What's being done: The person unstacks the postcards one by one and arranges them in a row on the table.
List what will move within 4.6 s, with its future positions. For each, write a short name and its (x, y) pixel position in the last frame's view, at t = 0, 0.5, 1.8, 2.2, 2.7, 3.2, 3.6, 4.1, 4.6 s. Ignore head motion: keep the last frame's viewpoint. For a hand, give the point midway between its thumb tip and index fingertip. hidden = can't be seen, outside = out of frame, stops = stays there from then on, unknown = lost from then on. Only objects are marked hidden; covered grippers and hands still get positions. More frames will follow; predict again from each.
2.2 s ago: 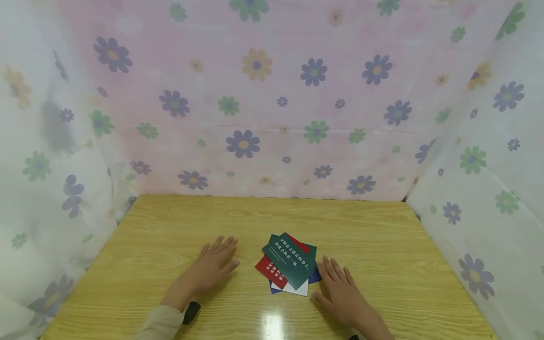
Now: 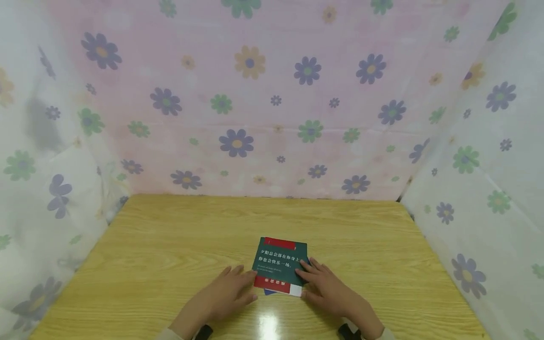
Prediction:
left hand: (252, 286) (250, 282) (251, 265) (251, 265) (252, 267) (250, 268) (249, 268) (247, 267) (243, 259)
right hand: (293, 281) (301, 272) (299, 266) (299, 266) (299, 266) (300, 269) (298, 271) (297, 271) (297, 265)

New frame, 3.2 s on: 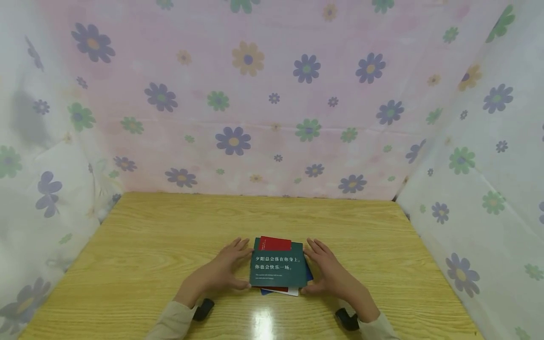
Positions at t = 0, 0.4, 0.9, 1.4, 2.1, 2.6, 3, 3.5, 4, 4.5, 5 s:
green postcard with two lines of white text: (278, 268) (276, 268) (274, 268) (271, 260) (269, 257) (270, 253) (271, 249) (269, 238) (270, 225) (269, 214) (269, 209)
left hand: (247, 268) (246, 268) (243, 267) (240, 259) (237, 255) (238, 252) (240, 247) (240, 237) (242, 224) (243, 214) (243, 209)
right hand: (297, 269) (295, 271) (294, 271) (294, 265) (292, 260) (291, 257) (291, 253) (290, 243) (287, 229) (286, 217) (284, 209)

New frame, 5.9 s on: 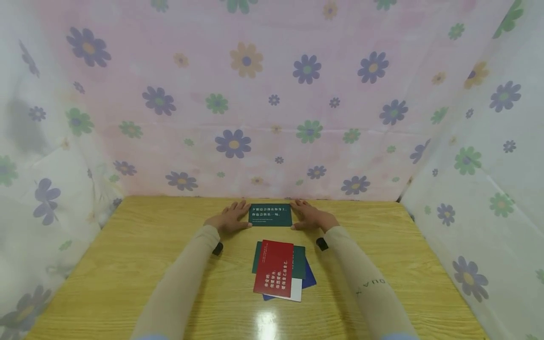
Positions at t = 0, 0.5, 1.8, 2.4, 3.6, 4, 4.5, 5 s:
red postcard with white text: (275, 267) (275, 267) (269, 267) (264, 282) (264, 283) (264, 282) (263, 281) (265, 277)
left hand: (245, 214) (245, 213) (250, 291) (242, 298) (234, 286) (233, 283) (233, 283) (233, 278)

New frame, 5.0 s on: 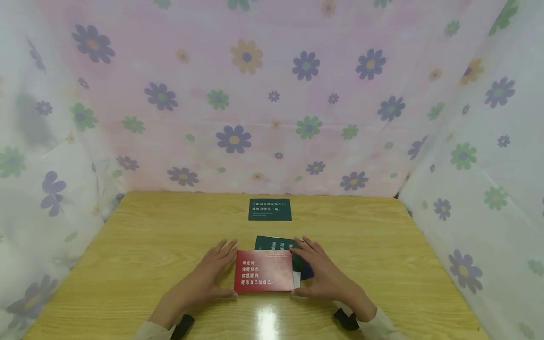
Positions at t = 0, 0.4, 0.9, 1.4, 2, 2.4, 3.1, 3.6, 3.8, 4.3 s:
red postcard with white text: (264, 270) (268, 272) (275, 269) (286, 259) (294, 252) (301, 241) (309, 224) (311, 213) stops
left hand: (233, 270) (234, 271) (243, 266) (255, 258) (265, 250) (274, 240) (284, 222) (287, 211) stops
right hand: (285, 270) (290, 272) (296, 270) (307, 262) (314, 253) (320, 244) (325, 225) (325, 213) stops

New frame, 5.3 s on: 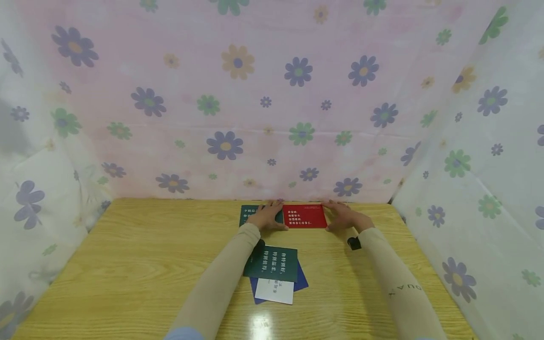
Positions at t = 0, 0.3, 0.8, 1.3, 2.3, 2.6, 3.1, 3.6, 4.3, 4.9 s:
left hand: (280, 215) (280, 215) (274, 229) (258, 253) (246, 261) (247, 262) unknown
right hand: (318, 216) (318, 218) (310, 233) (295, 261) (288, 264) (288, 264) (291, 266) (290, 267) (290, 265) (290, 258)

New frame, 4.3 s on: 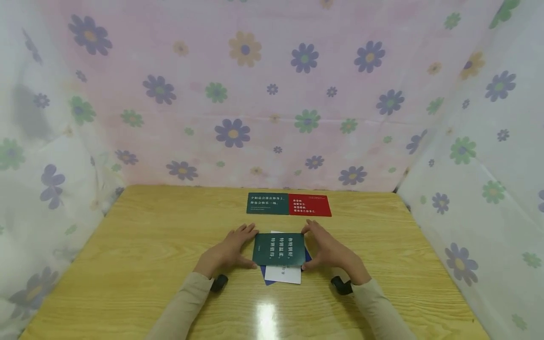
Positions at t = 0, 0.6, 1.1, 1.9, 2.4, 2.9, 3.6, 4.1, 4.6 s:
green postcard with three lines of white text: (279, 248) (277, 243) (269, 244) (252, 249) (243, 252) (235, 251) (226, 237) (223, 220) (225, 209)
left hand: (252, 247) (248, 246) (240, 246) (222, 250) (213, 253) (205, 252) (198, 238) (197, 220) (200, 209)
right hand: (296, 250) (295, 243) (287, 243) (272, 249) (262, 251) (254, 249) (244, 236) (239, 219) (239, 208)

